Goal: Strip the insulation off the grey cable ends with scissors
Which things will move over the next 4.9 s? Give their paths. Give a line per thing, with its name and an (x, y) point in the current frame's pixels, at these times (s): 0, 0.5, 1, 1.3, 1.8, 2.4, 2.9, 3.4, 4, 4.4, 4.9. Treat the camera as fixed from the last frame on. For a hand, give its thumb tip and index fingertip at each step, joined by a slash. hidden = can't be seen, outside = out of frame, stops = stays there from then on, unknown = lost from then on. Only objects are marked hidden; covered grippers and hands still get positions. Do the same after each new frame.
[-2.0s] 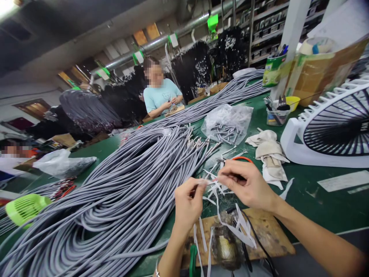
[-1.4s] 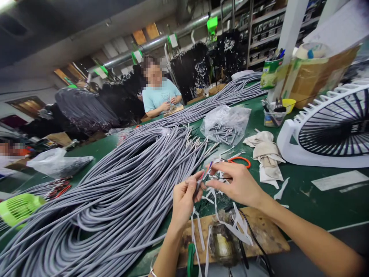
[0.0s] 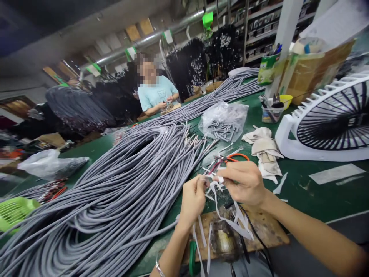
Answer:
orange-handled scissors: (235, 158) (234, 168) (229, 167) (230, 155) (231, 162) (228, 163) (228, 161) (225, 183) (226, 187) (248, 151) (225, 177)
grey cable: (208, 178) (217, 196) (205, 178) (201, 172) (206, 177) (192, 183) (202, 186) (192, 187) (201, 186) (191, 195) (203, 179)
left hand: (206, 178)/(209, 190) (216, 191)/(220, 199) (206, 183)/(203, 170) (199, 179)/(203, 168) (203, 182)/(206, 176) (175, 173)/(181, 179) (201, 189)/(209, 185) (199, 195)/(204, 197) (199, 194)/(209, 195) (199, 195)/(205, 192) (204, 180)/(208, 190)
right hand: (223, 170)/(219, 178) (217, 156)/(224, 166) (238, 164)/(235, 166) (234, 158)/(233, 156) (217, 168)/(223, 163) (213, 175)/(221, 164) (214, 168)/(222, 163) (218, 184)/(223, 182) (214, 188)/(227, 192) (230, 145)/(237, 155) (207, 175)/(219, 173)

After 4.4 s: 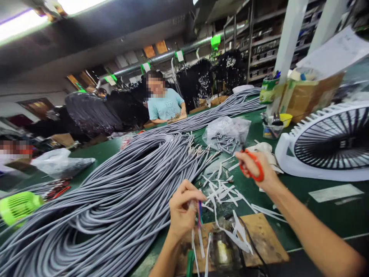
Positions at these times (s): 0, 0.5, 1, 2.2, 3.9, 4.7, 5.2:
orange-handled scissors: (250, 162) (228, 185) (225, 180) (220, 192) (247, 165) stops
grey cable: (195, 203) (207, 187) (200, 189) (194, 186) outside hidden hidden
grey cable: hidden hidden hidden hidden hidden (183, 196) (207, 197)
left hand: (203, 200)/(209, 199) (209, 188)/(212, 197) (199, 183)/(200, 184) (193, 187)/(195, 188) unknown
right hand: (233, 156)/(240, 166) (211, 182)/(222, 182) (208, 183)/(221, 183) (210, 191)/(221, 190) (238, 178)/(234, 175) (231, 159)/(230, 167) (211, 176)/(206, 175)

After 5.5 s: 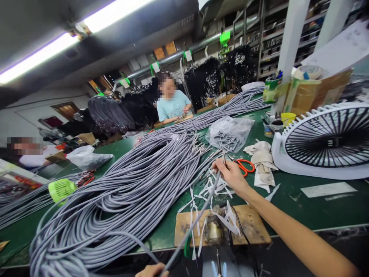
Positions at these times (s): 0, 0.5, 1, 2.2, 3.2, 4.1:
grey cable: (214, 187) (206, 180) (208, 176) (200, 177) (200, 178) (199, 180)
thin dark metal pick: (224, 157) (223, 169) (226, 164) (214, 181) hidden (210, 180)
right hand: (215, 161)/(211, 170) (209, 169)/(208, 177) (208, 166)/(213, 172) (203, 178)/(207, 191) (206, 179)/(212, 189) (204, 179)/(211, 191)

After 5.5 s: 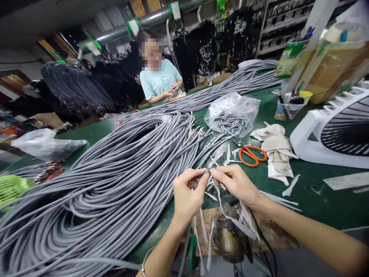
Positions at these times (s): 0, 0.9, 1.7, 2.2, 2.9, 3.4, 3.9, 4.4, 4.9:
grey cable: (207, 172) (206, 173) (203, 169) (205, 170) (205, 184) (206, 171) (202, 170) (207, 173) (205, 173)
thin dark metal pick: hidden (226, 178) hidden hidden hidden (224, 174) (221, 170) (224, 175) (223, 177)
left hand: (210, 175)/(211, 172) (205, 174)/(211, 174) (204, 166)/(209, 171) (205, 171)/(208, 180) (206, 177)/(211, 176) (203, 168)/(207, 176) (204, 169)/(207, 177) (210, 175)/(209, 174) (209, 175)/(207, 175)
right hand: (211, 170)/(220, 187) (215, 174)/(225, 187) (214, 173)/(225, 188) (211, 171)/(226, 186) (206, 199)/(214, 207) (215, 170)/(221, 179) (214, 171)/(226, 187) (214, 173)/(225, 187) (215, 175)/(227, 187)

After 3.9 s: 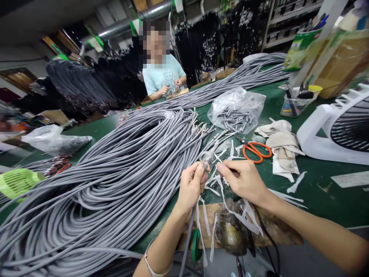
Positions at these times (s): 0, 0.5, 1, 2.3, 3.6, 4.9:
left hand: (207, 164)/(210, 172) (213, 170)/(213, 169) (213, 170)/(211, 170) (209, 169)/(207, 170) (212, 169)/(207, 172) (213, 170)/(208, 172)
right hand: (217, 166)/(230, 182) (218, 169)/(229, 182) (218, 170)/(230, 182) (214, 171)/(224, 184) (216, 168)/(217, 175) (218, 169)/(219, 176)

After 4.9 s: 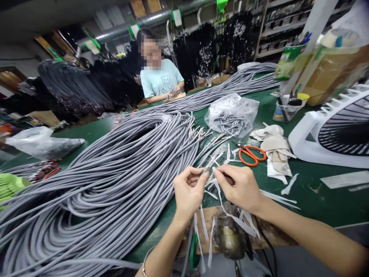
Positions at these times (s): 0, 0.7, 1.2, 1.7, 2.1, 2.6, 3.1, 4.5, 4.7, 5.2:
grey cable: (207, 170) (209, 175) (203, 167) (212, 173) (208, 178) (208, 168) (205, 174) (214, 176) (215, 181) (211, 175)
thin dark metal pick: (225, 175) (224, 176) (221, 168) (223, 172) (228, 165) (235, 155) (218, 177) (233, 170) (234, 166) (236, 157)
left hand: (211, 173)/(206, 175) (214, 179)/(213, 178) (207, 168)/(206, 168) (213, 175)/(212, 174) (208, 178)/(211, 179) (209, 166)/(212, 172) (204, 165)/(205, 177) (215, 173)/(214, 188) (218, 179)/(214, 192) (207, 177)/(206, 190)
right hand: (216, 173)/(217, 179) (216, 173)/(218, 182) (219, 170)/(217, 174) (217, 171)/(219, 179) (216, 175)/(215, 180) (225, 156)/(225, 154) (207, 176)/(210, 178) (223, 166)/(223, 177) (225, 156)/(230, 169) (219, 163)/(218, 155)

